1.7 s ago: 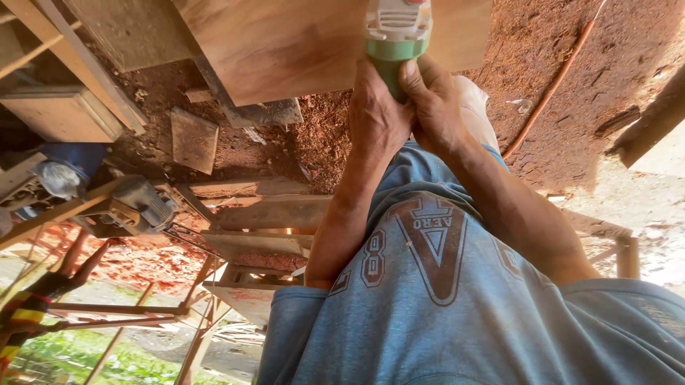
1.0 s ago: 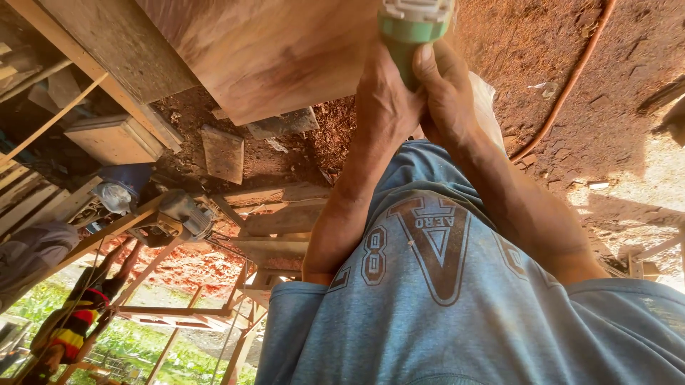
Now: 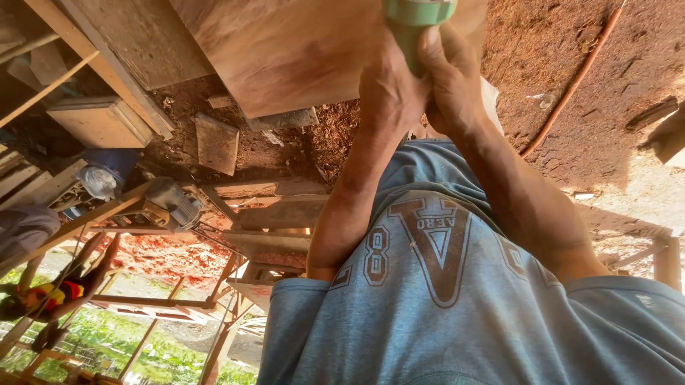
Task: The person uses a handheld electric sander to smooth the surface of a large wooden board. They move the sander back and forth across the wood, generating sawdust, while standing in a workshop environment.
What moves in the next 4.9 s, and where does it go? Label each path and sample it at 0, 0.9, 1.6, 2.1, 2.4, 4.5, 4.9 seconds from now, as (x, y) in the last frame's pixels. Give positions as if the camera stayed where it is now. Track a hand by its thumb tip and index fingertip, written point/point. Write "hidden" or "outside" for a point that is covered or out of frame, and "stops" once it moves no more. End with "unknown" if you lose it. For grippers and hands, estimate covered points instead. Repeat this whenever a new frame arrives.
green and silver electric sander: (417, 15) (310, 16) (217, 56) (237, 84) (274, 72) (306, 17) (234, 70)
left hand: (444, 40)/(404, 19) (339, 40)/(302, 18) (252, 67)/(221, 55) (268, 91)/(242, 84) (302, 82)/(275, 73) (329, 52)/(311, 39) (259, 83)/(240, 75)
right hand: (428, 33)/(400, 16) (310, 32)/(303, 39) (199, 75)/(208, 65) (227, 97)/(230, 86) (267, 85)/(265, 77) (322, 51)/(306, 46) (230, 87)/(234, 77)

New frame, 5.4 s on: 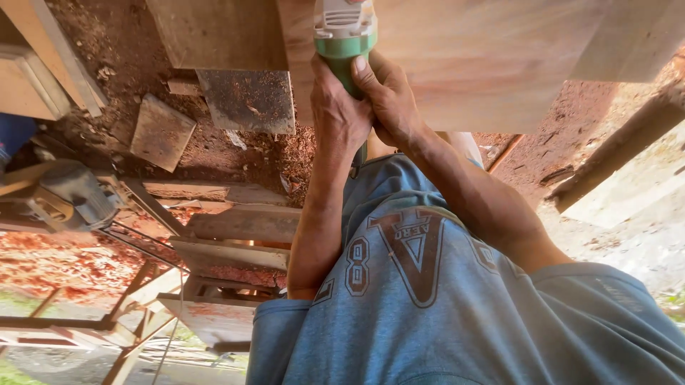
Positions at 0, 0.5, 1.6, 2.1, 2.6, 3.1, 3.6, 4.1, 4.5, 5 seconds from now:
green and silver electric sander: (345, 46) (430, 36) (573, 29) (521, 25) (544, 45) (524, 78) (434, 65) (358, 69) (314, 83) (348, 108)
left hand: (368, 64)/(338, 53) (451, 58)/(413, 40) (585, 61)/(544, 32) (522, 45)/(507, 46) (558, 68)/(523, 45) (533, 110)/(492, 68) (450, 88)/(408, 58) (376, 83)/(342, 60) (340, 95)/(305, 78) (369, 120)/(338, 107)
right hand: (357, 62)/(335, 57) (448, 51)/(415, 43) (589, 51)/(549, 45) (539, 39)/(502, 34) (565, 64)/(519, 54) (536, 97)/(503, 88) (445, 81)/(419, 81) (360, 82)/(341, 74) (317, 95)/(302, 83) (358, 121)/(338, 108)

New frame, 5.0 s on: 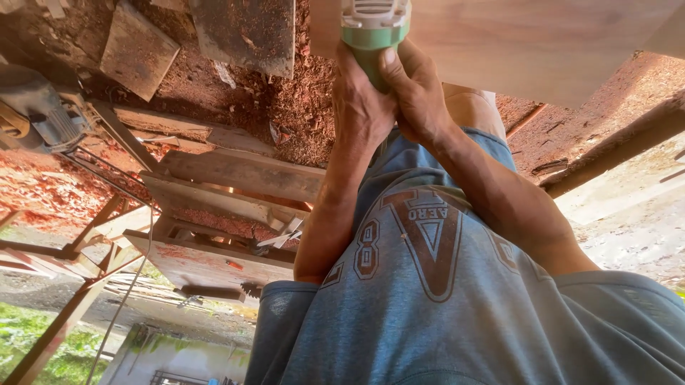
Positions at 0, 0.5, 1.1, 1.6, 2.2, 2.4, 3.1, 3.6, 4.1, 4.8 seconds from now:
green and silver electric sander: (374, 37) (503, 36) outside outside outside outside outside outside outside outside
left hand: (395, 58)/(358, 36) (514, 66)/(470, 33) (648, 37)/outside outside outside outside outside outside outside outside
right hand: (386, 53)/(361, 34) (528, 57)/(484, 39) (672, 16)/outside outside outside outside outside outside outside outside

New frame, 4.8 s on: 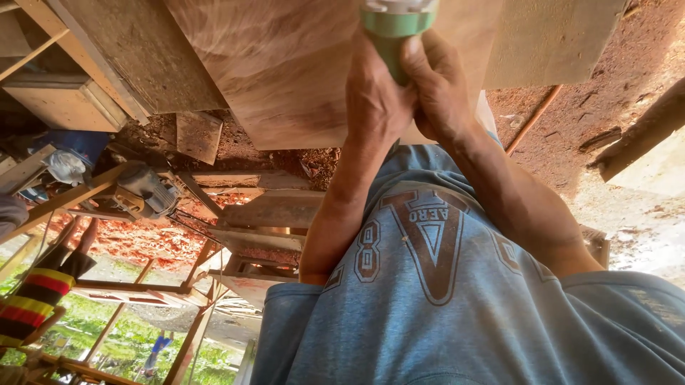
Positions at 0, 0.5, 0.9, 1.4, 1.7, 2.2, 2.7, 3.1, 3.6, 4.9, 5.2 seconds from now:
green and silver electric sander: (396, 24) (472, 38) (413, 51) (299, 67) (252, 73) (190, 65) (226, 46) (274, 23) outside outside outside
left hand: (423, 47)/(381, 14) (486, 76)/(440, 27) (430, 81)/(388, 40) (327, 83)/(290, 61) (277, 87)/(247, 70) (222, 73)/(200, 63) (254, 58)/(235, 54) (305, 41)/(276, 31) (381, 19)/(339, 1) (436, 14)/outside (356, 29)/(314, 5)
right hand: (411, 43)/(388, 31) (478, 62)/(449, 51) (415, 74)/(395, 57) (300, 83)/(292, 74) (247, 89)/(248, 81) (182, 79)/(186, 68) (225, 60)/(227, 57) (276, 38)/(269, 32) (362, 8)/(338, 5) outside (316, 7)/(306, 9)

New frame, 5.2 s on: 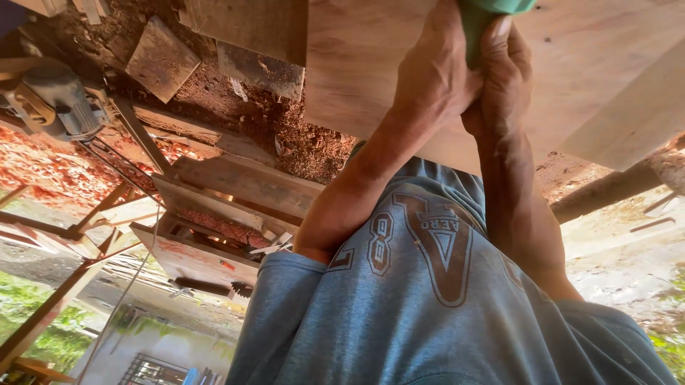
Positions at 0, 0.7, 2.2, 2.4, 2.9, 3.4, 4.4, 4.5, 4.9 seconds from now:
green and silver electric sander: (492, 9) outside (574, 76) (595, 89) (515, 74) (399, 50) (374, 77) (387, 81) (325, 83)
left hand: (494, 52)/(461, 8) (375, 11)/outside (574, 110)/(544, 49) (580, 129)/(555, 74) (512, 110)/(482, 51) (413, 86)/(377, 33) (385, 110)/(361, 76) (392, 114)/(361, 69) (345, 100)/(317, 75)
right hand: (503, 20)/(468, 12) outside (598, 98)/(557, 68) (603, 111)/(575, 84) (521, 99)/(493, 79) (397, 69)/(381, 49) (368, 98)/(358, 86) (375, 102)/(362, 82) (329, 105)/(317, 81)

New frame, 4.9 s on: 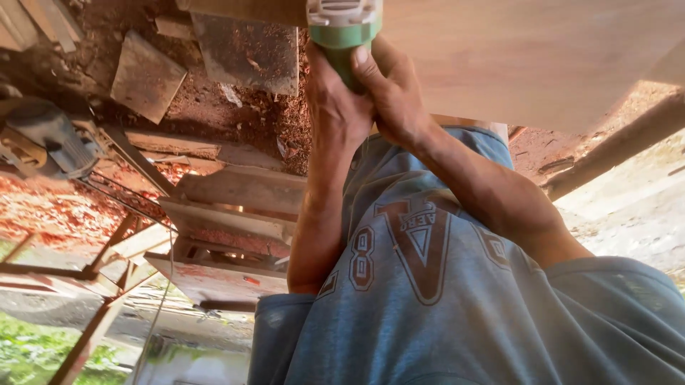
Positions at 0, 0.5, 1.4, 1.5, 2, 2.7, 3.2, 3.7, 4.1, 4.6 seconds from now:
green and silver electric sander: (344, 35) (486, 30) (639, 55) (636, 65) (537, 50) (331, 74) (288, 39) (372, 39) outside outside
left hand: (369, 55)/(329, 31) (504, 56)/(459, 26) (630, 94)/(598, 37) (614, 107)/(592, 41) (543, 84)/(497, 35) (361, 91)/(319, 65) (328, 88)/(282, 53) (397, 91)/(360, 50) outside outside
right hand: (359, 56)/(333, 35) (513, 51)/(469, 35) (658, 83)/(613, 63) (648, 89)/(607, 73) (551, 73)/(514, 68) (356, 103)/(342, 81) (483, 81)/(469, 83) (452, 155)/(443, 146) outside outside

